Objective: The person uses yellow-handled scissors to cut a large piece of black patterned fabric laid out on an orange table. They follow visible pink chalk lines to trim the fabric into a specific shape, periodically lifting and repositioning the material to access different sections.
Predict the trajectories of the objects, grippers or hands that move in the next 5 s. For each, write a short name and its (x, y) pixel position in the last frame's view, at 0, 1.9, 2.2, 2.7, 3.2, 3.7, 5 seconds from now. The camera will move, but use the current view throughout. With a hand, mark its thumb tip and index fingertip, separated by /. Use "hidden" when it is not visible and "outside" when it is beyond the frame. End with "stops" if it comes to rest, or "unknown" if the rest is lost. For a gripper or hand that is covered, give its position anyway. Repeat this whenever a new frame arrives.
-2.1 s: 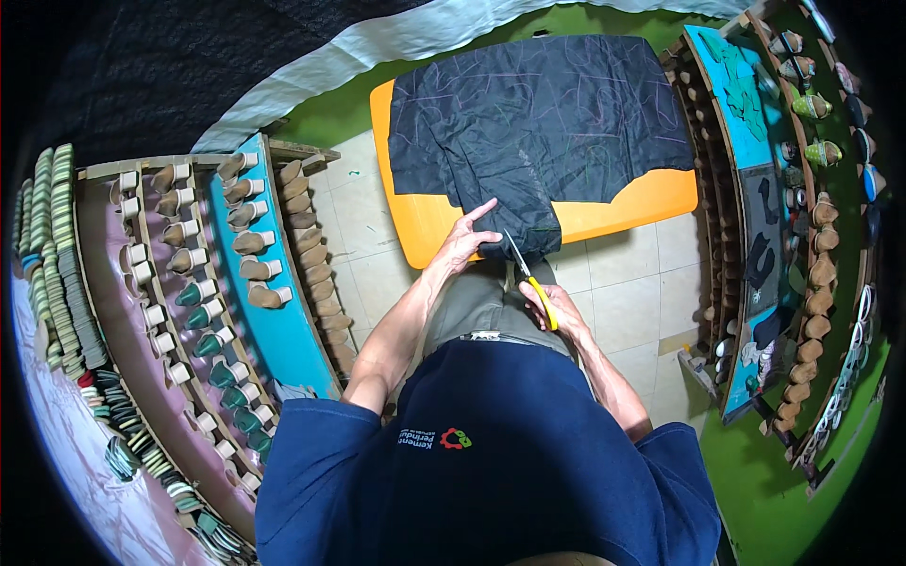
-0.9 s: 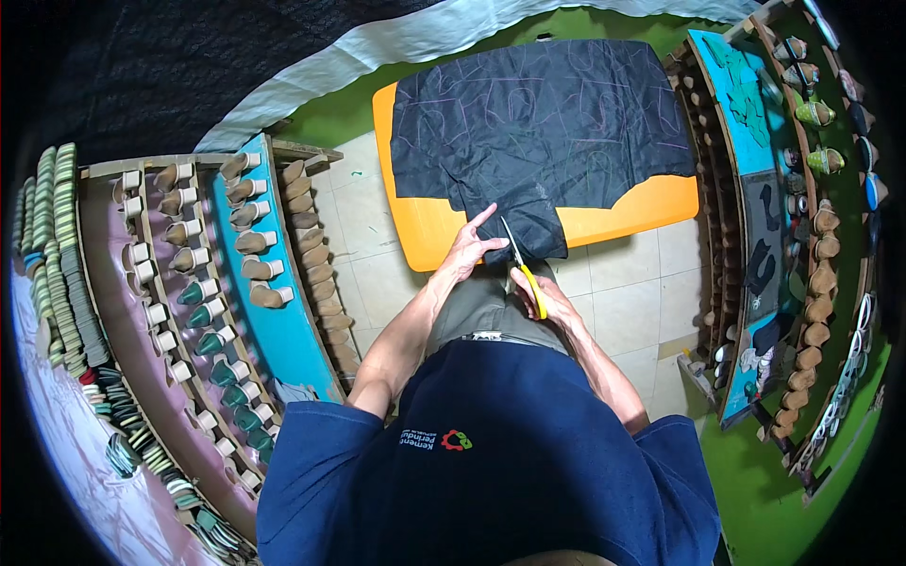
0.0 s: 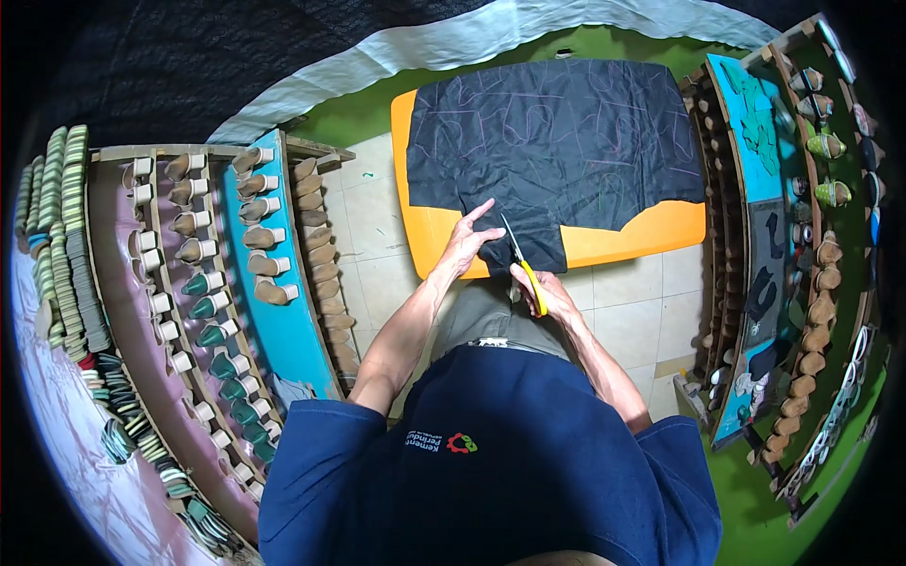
yellow and orange handled scissors: (525, 266) (484, 164) (518, 176) (527, 186) (493, 187) (524, 177) (620, 168)
large black fabric with pink chalk lines: (559, 139) (559, 139) (559, 139) (559, 139) (559, 139) (565, 140) (579, 167)
long black fabric piece: (521, 205) (499, 209) (497, 209) (497, 209) (466, 206) (433, 205) (419, 189)
narrow black fabric strip: hidden (466, 221) (436, 240) (376, 269) hidden hidden hidden
left hand: (504, 234)/(496, 203) (471, 171)/(461, 135) (409, 207)/(394, 178) (352, 235)/(319, 231) (483, 231)/(468, 214) (453, 238)/(436, 210) (442, 215)/(407, 188)
right hand: (514, 267)/(528, 292) (469, 162)/(487, 186) (506, 199)/(533, 177) (520, 206)/(539, 186) (491, 204)/(505, 192) (521, 198)/(540, 174) (604, 175)/(640, 168)

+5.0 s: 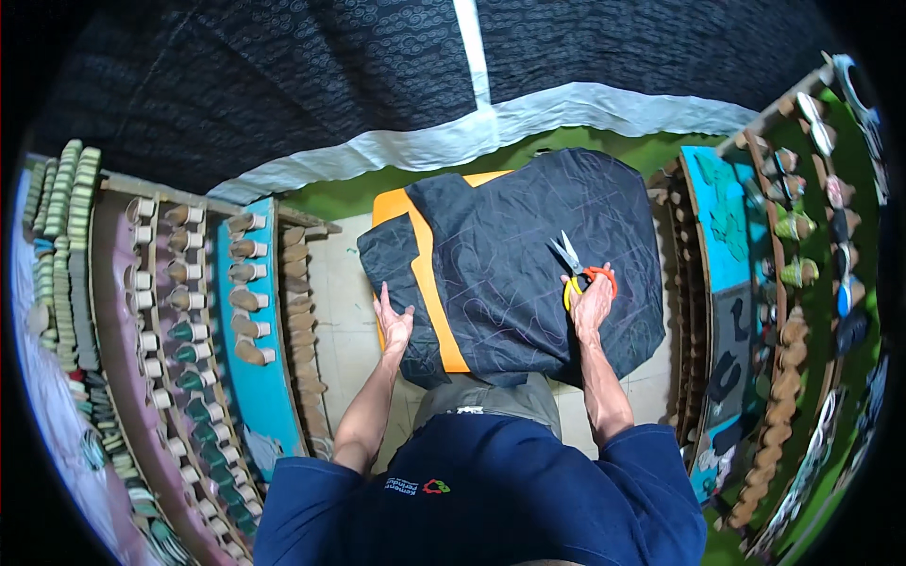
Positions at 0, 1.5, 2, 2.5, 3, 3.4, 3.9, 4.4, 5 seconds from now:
yellow and orange handled scissors: (582, 273) (595, 214) (543, 201) (530, 315) (514, 391) (497, 372) (499, 362) (501, 355) (505, 332)
large black fabric with pink chalk lines: (545, 269) (577, 267) (553, 268) (546, 265) (544, 261) stops
left hand: (413, 308)/(383, 280) (469, 311)/(440, 291) (461, 353)/(442, 338) (476, 345)/(454, 327) (489, 337)/(482, 320) (491, 340)/(485, 321) (489, 338)/(480, 319) (483, 335)/(477, 320) (479, 336)/(473, 322)
right hand: (566, 280)/(602, 272) (584, 233)/(609, 205) (541, 224)/(556, 187) (520, 323)/(537, 329) (505, 395)/(508, 408) (491, 375)/(490, 394) (491, 363)/(497, 387) (492, 353)/(498, 376) (495, 334)/(506, 353)

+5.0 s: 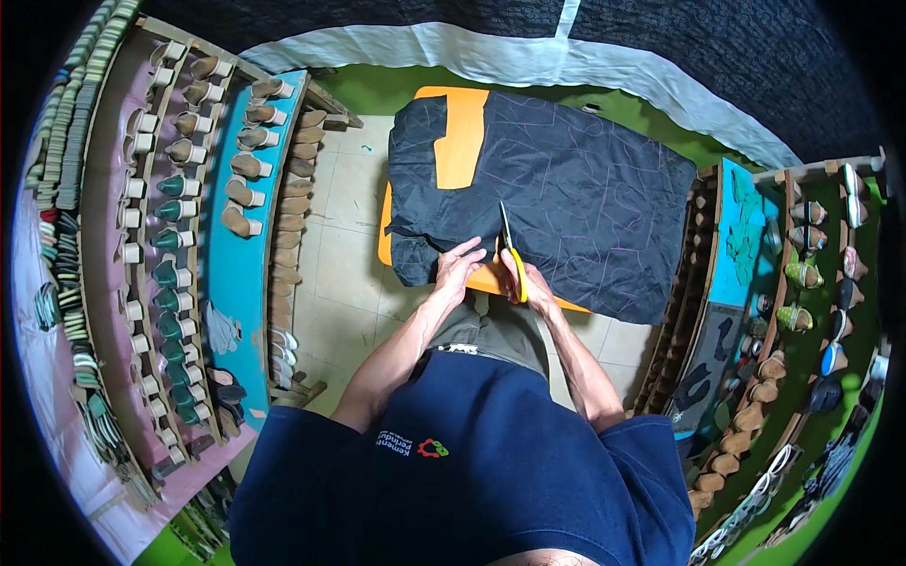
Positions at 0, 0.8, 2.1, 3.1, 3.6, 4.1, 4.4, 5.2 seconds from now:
yellow and orange handled scissors: (512, 255) (513, 213) (577, 221) (625, 376) (693, 339) (671, 429) (648, 476) (646, 438)
large black fabric with pink chalk lines: (569, 198) (572, 186) (603, 199) (605, 213) (604, 208) (598, 215) stops
small black fabric cutout: hidden (459, 223) (535, 238) hidden hidden (681, 402) (664, 454) (669, 423)
left hand: (482, 253)/(479, 239) (480, 255)/(478, 241) (534, 252)/(528, 213) (528, 274)/(539, 244) (527, 272)/(535, 241) (520, 272)/(525, 239) (506, 261)/(520, 230) (497, 272)/(519, 265)
right hand: (503, 252)/(505, 278) (508, 216)/(522, 242) (548, 224)/(559, 230) (615, 391)/(631, 385) (685, 349)/(699, 340) (665, 417)/(670, 422) (658, 457)/(654, 462) (657, 429)/(649, 429)

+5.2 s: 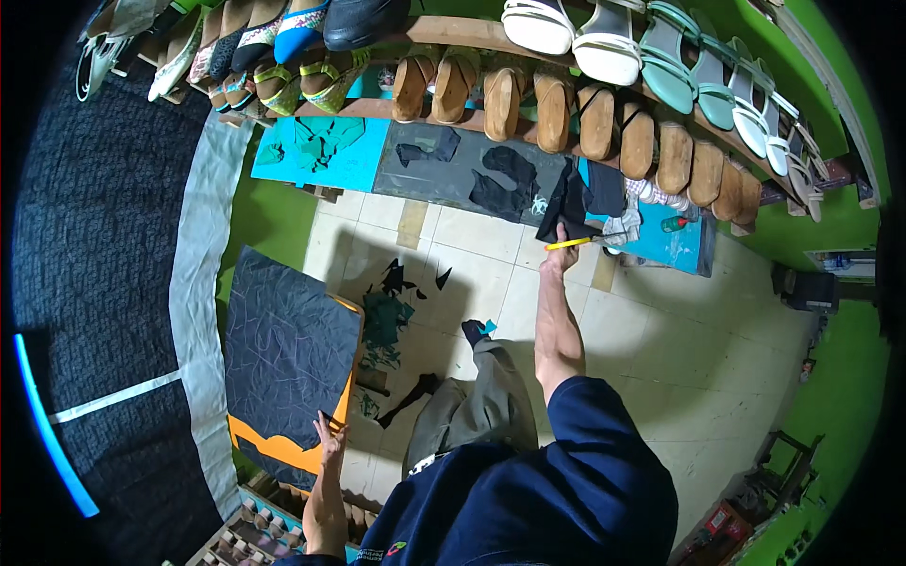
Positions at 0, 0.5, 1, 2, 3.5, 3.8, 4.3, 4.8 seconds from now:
yellow and orange handled scissors: (583, 241) (524, 229) (485, 198) (465, 239) (366, 374) (411, 358) (422, 341) (434, 422)
large black fabric with pink chalk lines: (290, 347) (290, 347) (290, 347) (285, 355) (298, 366) (300, 371) stops
curved black fabric piece: (504, 183) (504, 183) (475, 164) (467, 156) stops
left hand: (342, 424)/(333, 409) (351, 430)/(329, 409) (350, 424)/(321, 409) (367, 422)/(331, 406) (347, 438)/(335, 429) (352, 451)/(340, 442) (359, 450)/(347, 442) (363, 432)/(352, 427)
right hand: (570, 226)/(574, 232) (523, 239)/(537, 225) (481, 214)/(495, 197) (465, 253)/(468, 234) (380, 378)/(366, 366) (395, 365)/(411, 357) (404, 350)/(413, 349) (431, 435)/(449, 425)

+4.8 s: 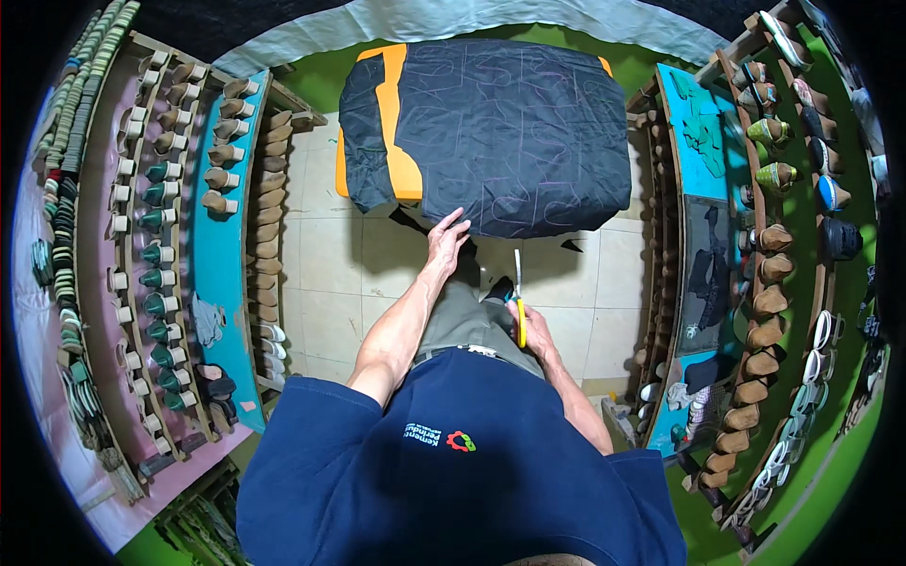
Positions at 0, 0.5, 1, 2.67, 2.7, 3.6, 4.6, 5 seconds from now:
yellow and orange handled scissors: (518, 301) (489, 290) (480, 266) (490, 217) (491, 217) (491, 183) (474, 189) (459, 187)
large black fabric with pink chalk lines: (510, 134) (511, 137) (510, 139) (508, 126) (509, 126) (505, 117) stops
left hand: (467, 223)/(460, 207) (474, 225)/(467, 206) (475, 230)/(470, 212) (459, 226)/(458, 213) (458, 226)/(457, 213) (446, 229)/(445, 213) (426, 210)/(424, 203) (412, 203)/(411, 213)
right hand: (509, 304)/(512, 315) (480, 289)/(480, 311) (471, 261)/(470, 290) (480, 213)/(484, 243) (481, 214)/(487, 244) (486, 183)/(500, 213) (468, 179)/(460, 213) (454, 175)/(448, 207)

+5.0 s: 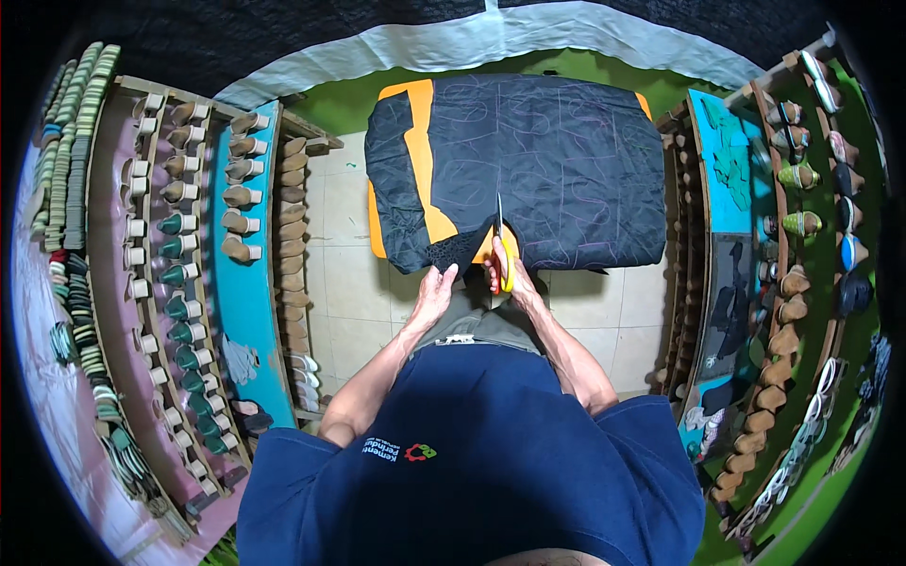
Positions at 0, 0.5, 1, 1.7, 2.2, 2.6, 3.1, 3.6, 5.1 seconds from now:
yellow and orange handled scissors: (501, 248) (499, 246) (501, 233) (502, 204) (499, 183) (503, 210) (500, 207) (499, 178) (609, 282)
left hand: (454, 266)/(452, 272) (449, 265)/(446, 266) (451, 268)/(442, 279) (443, 267)/(434, 284) (440, 266)/(430, 282) (390, 236)/(375, 232) (462, 214)/(479, 179) (461, 216)/(481, 179) (476, 282)/(502, 261)
right hand: (497, 238)/(489, 266) (491, 238)/(491, 267) (493, 225)/(491, 255) (492, 196)/(491, 225) (490, 177)/(488, 208) (498, 198)/(489, 229) (498, 196)/(489, 229) (495, 167)/(489, 200) (596, 291)/(617, 283)

